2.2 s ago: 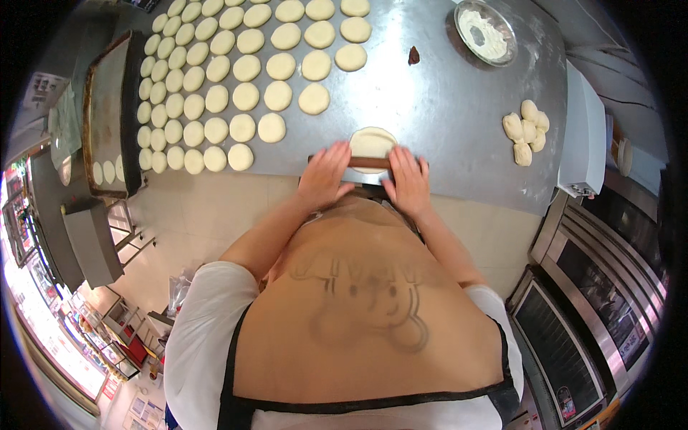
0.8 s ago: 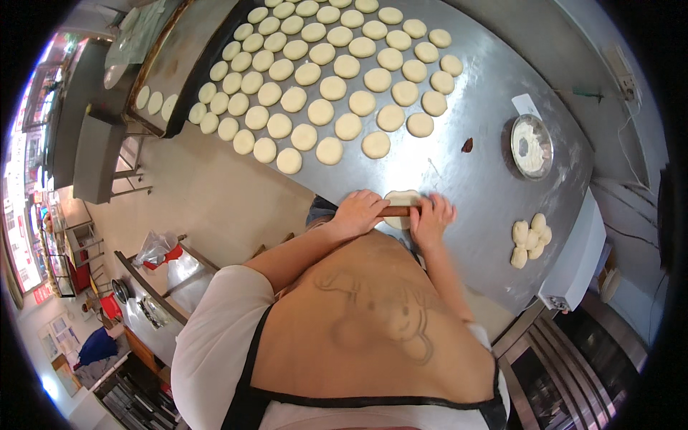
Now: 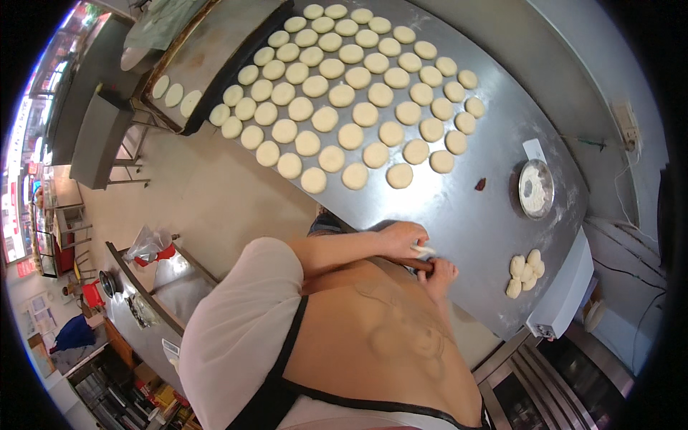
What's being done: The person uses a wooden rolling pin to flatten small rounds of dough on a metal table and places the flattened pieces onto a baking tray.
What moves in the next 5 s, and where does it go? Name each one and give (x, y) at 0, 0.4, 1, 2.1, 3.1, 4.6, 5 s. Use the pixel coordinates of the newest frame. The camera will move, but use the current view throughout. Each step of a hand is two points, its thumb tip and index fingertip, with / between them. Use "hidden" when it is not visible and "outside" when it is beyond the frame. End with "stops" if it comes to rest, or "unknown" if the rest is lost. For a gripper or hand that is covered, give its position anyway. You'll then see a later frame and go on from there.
wooden rolling pin: (406, 261) (402, 256) (390, 266) (393, 221) (405, 197) (423, 219) (399, 236)
round of dough: (423, 250) (302, 121) (233, 70) (215, 67) stops
round of dough: (400, 175) (400, 175) (400, 175) (389, 179) hidden (422, 229) (421, 228)
left hand: (415, 253)/(417, 244) (284, 106)/(296, 102) (220, 58)/(231, 60) (372, 230)/(380, 218) (386, 209)/(396, 191) (420, 201)/(436, 183) (413, 226)/(416, 211)
right hand: (423, 268)/(431, 261) (418, 275)/(426, 267) (404, 285)/(413, 278) (386, 183)/(394, 175) (402, 213)/(423, 199) (445, 217)/(461, 209) (411, 260)/(421, 250)

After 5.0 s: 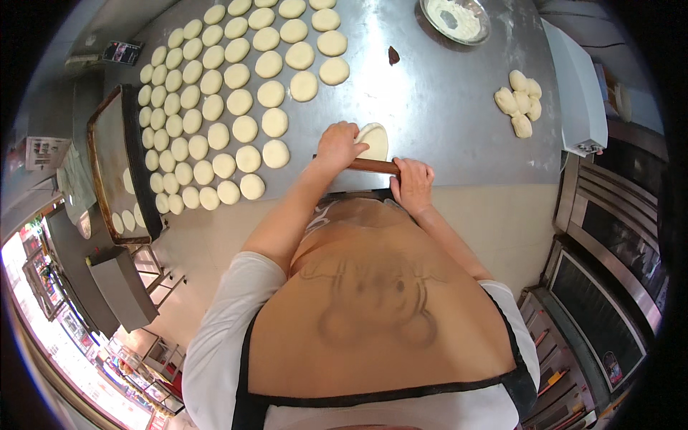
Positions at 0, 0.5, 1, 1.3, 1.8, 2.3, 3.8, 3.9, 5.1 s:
wooden rolling pin: (363, 164) (357, 147) (350, 132) (354, 152) (370, 185) (396, 161) (365, 150) (369, 150) (342, 120)
round of dough: (371, 143) (364, 150) (359, 146) (360, 147) (369, 148) (162, 136) (122, 149) stops
left hand: (367, 146)/(360, 130) (362, 131)/(343, 104) (340, 113)/(324, 83) (340, 159)/(333, 132) (374, 145)/(372, 135) (140, 143)/(149, 130) (347, 153)/(348, 136) (352, 154)/(354, 140) (334, 145)/(327, 125)
right hand: (393, 175)/(395, 159) (393, 150)/(393, 140) (373, 117)/(383, 92) (376, 154)/(379, 125) (395, 179)/(394, 162) (418, 173)/(421, 161) (400, 154)/(399, 137) (396, 151)/(395, 135) (352, 142)/(359, 137)

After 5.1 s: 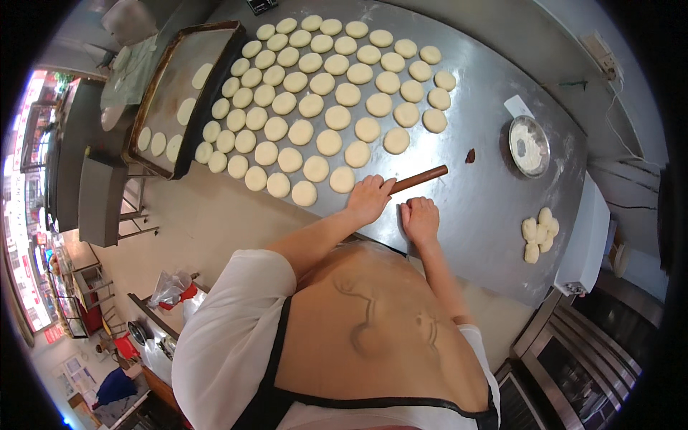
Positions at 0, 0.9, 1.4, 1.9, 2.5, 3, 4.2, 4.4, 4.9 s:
wooden rolling pin: (406, 184) (415, 188) (421, 198) (420, 191) (408, 251) (412, 218) (428, 196) (416, 221) (401, 242)
round of dough: hidden hidden (419, 209) (420, 212) (425, 218) (416, 215) (418, 210) (418, 213) (396, 210)
left hand: (387, 200)/(393, 181) (389, 206)/(396, 187) (416, 193)/(421, 161) (427, 185)/(433, 173) (430, 218)/(434, 206) (403, 215)/(409, 184) (419, 182)/(428, 169) (416, 205)/(416, 194) (386, 196)/(385, 190)
right hand: (403, 206)/(410, 205) (402, 197)/(416, 178) (438, 202)/(451, 195) (444, 194)/(456, 180) (427, 256)/(430, 248) (423, 229)/(441, 212) (446, 191)/(460, 177) (427, 233)/(439, 218) (429, 249)/(431, 240)

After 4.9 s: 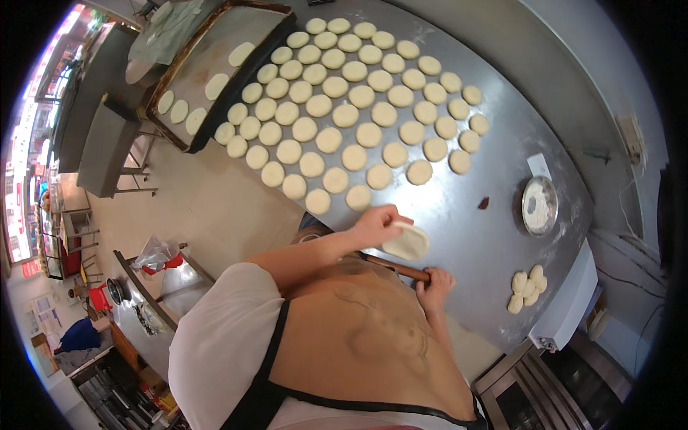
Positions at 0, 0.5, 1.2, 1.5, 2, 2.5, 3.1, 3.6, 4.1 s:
wooden rolling pin: (399, 268) (378, 273) (367, 281) (376, 275) (407, 244) (401, 242) (410, 215) (400, 204) (402, 249)
round of dough: (405, 241) (258, 35) (279, 31) (276, 21) (267, 28) stops
round of dough: (359, 198) (359, 198) (359, 198) (359, 198) (359, 198) (359, 205) hidden hidden (410, 249)
left hand: (398, 224)/(398, 218) (242, 26)/(259, 25) (281, 21)/(284, 22) (287, 25)/(283, 14) (385, 252)/(400, 242) (385, 238)/(391, 225) (389, 223)/(401, 209) (374, 223)/(383, 204) (395, 241)/(412, 222)
right hand: (424, 280)/(428, 272) (385, 295)/(394, 290) (370, 303)/(380, 295) (392, 297)/(401, 289) (408, 221)/(415, 213) (357, 209)/(370, 198) (397, 235)/(405, 235) (395, 219)/(422, 206) (414, 258)/(421, 259)

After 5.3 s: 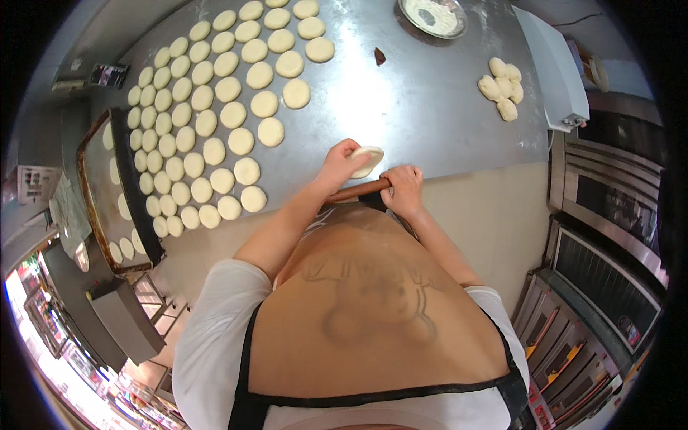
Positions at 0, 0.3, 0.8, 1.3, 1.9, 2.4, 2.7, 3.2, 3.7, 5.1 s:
wooden rolling pin: (359, 190) (356, 188) (311, 159) (348, 165) (347, 155) (358, 167) (377, 178) (358, 186) (357, 201) (342, 150)
round of dough: (365, 161) (350, 155) (345, 160) (351, 157) (348, 152) (352, 148) (331, 173) (114, 215) (118, 206) (113, 214)
left hand: (369, 155)/(365, 148) (363, 149)/(354, 122) (314, 184)/(303, 183) (342, 169)/(331, 144) (341, 158)/(323, 128) (355, 146)/(347, 137) (326, 169)/(319, 163) (109, 219)/(112, 208) (113, 203)/(118, 201) (334, 172)/(327, 160)
right hand: (387, 187)/(384, 177) (388, 179)/(384, 170) (332, 148)/(338, 141) (372, 170)/(381, 154) (369, 145)/(371, 117) (381, 177)/(381, 154) (400, 174)/(398, 160) (383, 192)/(381, 177) (381, 211)/(376, 195) (257, 200)/(248, 186)

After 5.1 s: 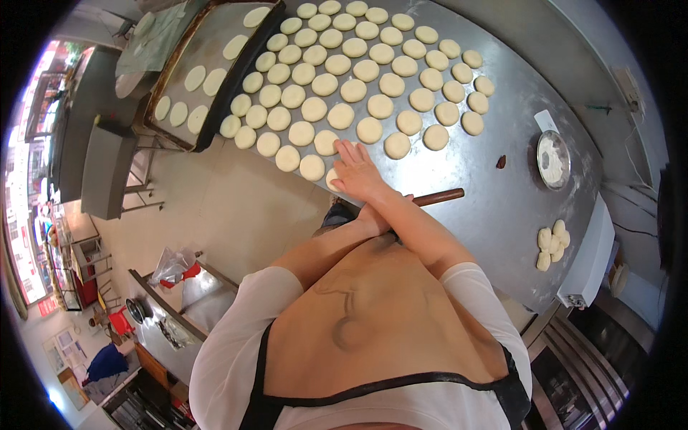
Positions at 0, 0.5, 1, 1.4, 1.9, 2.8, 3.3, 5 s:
wooden rolling pin: (423, 201) (416, 183) (419, 174) (415, 165) (416, 206) (411, 204) (397, 230) (422, 217)
round of dough: (338, 180) (412, 203) (417, 204) (421, 205) (423, 206) (425, 207) (422, 202) (402, 190)
left hand: (405, 212)/(405, 199) (393, 196)/(403, 179) (395, 187)/(405, 169) (394, 186)/(401, 165) (400, 206)/(414, 185) (423, 199)/(428, 185) (404, 208)/(400, 193) (392, 185)/(388, 181)
right hand: (336, 181)/(338, 165) (408, 200)/(413, 189) (404, 198)/(415, 190) (408, 182)/(428, 169) (432, 213)/(441, 212) (429, 221)/(445, 207) (426, 241)/(429, 235) (445, 226)/(449, 218)

